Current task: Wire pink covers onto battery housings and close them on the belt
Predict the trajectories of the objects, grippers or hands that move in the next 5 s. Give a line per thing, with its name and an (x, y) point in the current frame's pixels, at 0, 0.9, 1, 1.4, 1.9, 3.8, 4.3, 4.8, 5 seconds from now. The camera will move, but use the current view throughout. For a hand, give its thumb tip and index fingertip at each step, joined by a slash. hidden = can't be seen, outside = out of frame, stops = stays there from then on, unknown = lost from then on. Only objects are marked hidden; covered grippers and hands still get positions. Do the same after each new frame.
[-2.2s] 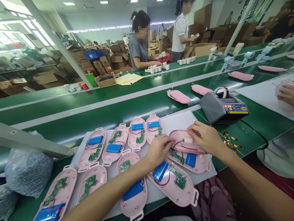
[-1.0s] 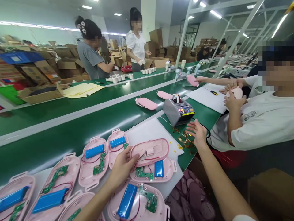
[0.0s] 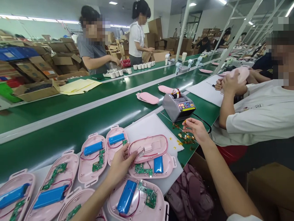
pink oval cover: (148, 149) (147, 149) (147, 149) (141, 154) (142, 151) (142, 105) stops
pink housing with battery: (137, 200) (137, 200) (137, 200) (137, 200) (137, 200) (147, 185) (146, 184) (151, 189) (154, 191)
piece of amber tape: hidden (186, 117) (189, 118) (169, 129) (135, 149) hidden hidden hidden hidden
left hand: (140, 150)/(137, 150) (139, 151)/(138, 150) (139, 152)/(138, 151) (140, 155)/(140, 152) (135, 153)/(136, 149) (141, 211)/(140, 183) (139, 207)/(143, 186) (158, 206)/(151, 180) (144, 185)/(148, 178)
right hand: (186, 122)/(185, 123) (189, 115)/(188, 116) (189, 117)/(190, 118) (140, 150)/(141, 152) (141, 145)/(144, 138) unknown

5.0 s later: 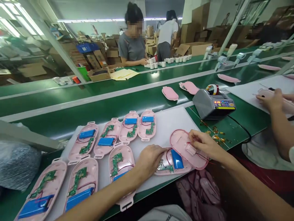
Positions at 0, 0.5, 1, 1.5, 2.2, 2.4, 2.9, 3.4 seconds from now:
pink oval cover: (189, 149) (176, 125) (179, 136) (161, 140) (163, 135) (163, 136) (162, 138) (167, 143)
left hand: (164, 154)/(167, 152) (155, 151)/(158, 151) (161, 144)/(160, 144) (161, 142)/(153, 137) (158, 136)/(154, 136) (157, 138)/(155, 140) (158, 142)/(160, 141) (159, 143)/(161, 140)
right hand: (191, 142)/(192, 143) (177, 127)/(180, 120) (174, 143)/(178, 130) (160, 140)/(160, 135) (220, 108)/(215, 112) (219, 116)/(219, 117) (158, 138)/(159, 139) (164, 137)/(164, 138)

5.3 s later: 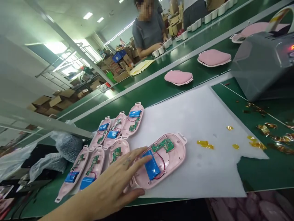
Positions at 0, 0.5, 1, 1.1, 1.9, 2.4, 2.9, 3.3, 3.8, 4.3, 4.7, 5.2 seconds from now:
pink housing with battery: (159, 161) (161, 172) (170, 152) (171, 152) (158, 160) stops
pink oval cover: hidden hidden hidden outside (165, 119) (152, 127) (152, 133) (154, 129) (160, 128) (159, 134) (152, 134) (149, 134)
piece of amber tape: hidden hidden hidden hidden hidden hidden hidden hidden hidden (169, 121) (162, 126) (154, 130)
left hand: (138, 185)/(148, 155) (147, 176)/(157, 162) (156, 149)/(158, 138) (158, 141)/(160, 133) (136, 143)/(137, 142) (136, 137)/(138, 135) (146, 138)/(144, 129) (146, 132)/(153, 128) (145, 130)/(147, 132) (147, 135)/(152, 130) (146, 135)/(152, 130) (144, 135)/(149, 132)

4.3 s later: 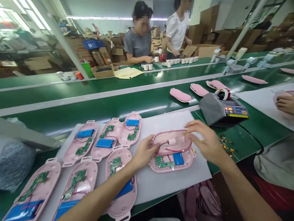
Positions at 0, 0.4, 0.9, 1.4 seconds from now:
pink oval cover: (171, 142) (164, 143) (162, 142) (165, 142)
piece of amber tape: (186, 133) (177, 136) (168, 139) (160, 142)
left hand: (163, 143)/(163, 139) (161, 143)/(162, 139) (158, 143)/(159, 141) (156, 144)/(156, 142)
right hand: (193, 132)/(190, 132) (162, 140)/(163, 141) (161, 139)/(161, 141) (162, 135)/(164, 129)

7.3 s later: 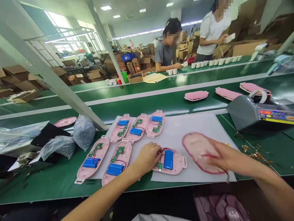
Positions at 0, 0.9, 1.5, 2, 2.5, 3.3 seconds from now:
pink oval cover: hidden (107, 172) (108, 170) (142, 147) (156, 137) (122, 151)
left hand: (162, 154)/(160, 154) (147, 152)/(150, 152) (150, 149)/(144, 143) unknown

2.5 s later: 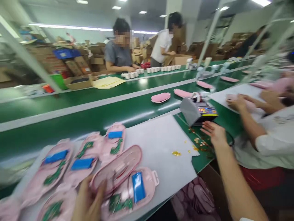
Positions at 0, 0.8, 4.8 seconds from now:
pink housing with battery: (55, 209) (55, 209) (119, 201)
pink oval cover: (117, 171) outside (144, 111)
left hand: (109, 180)/(104, 177) (109, 188)/(115, 181) (106, 187)/(110, 184)
right hand: (212, 123)/(210, 123) (112, 182)/(115, 183) unknown

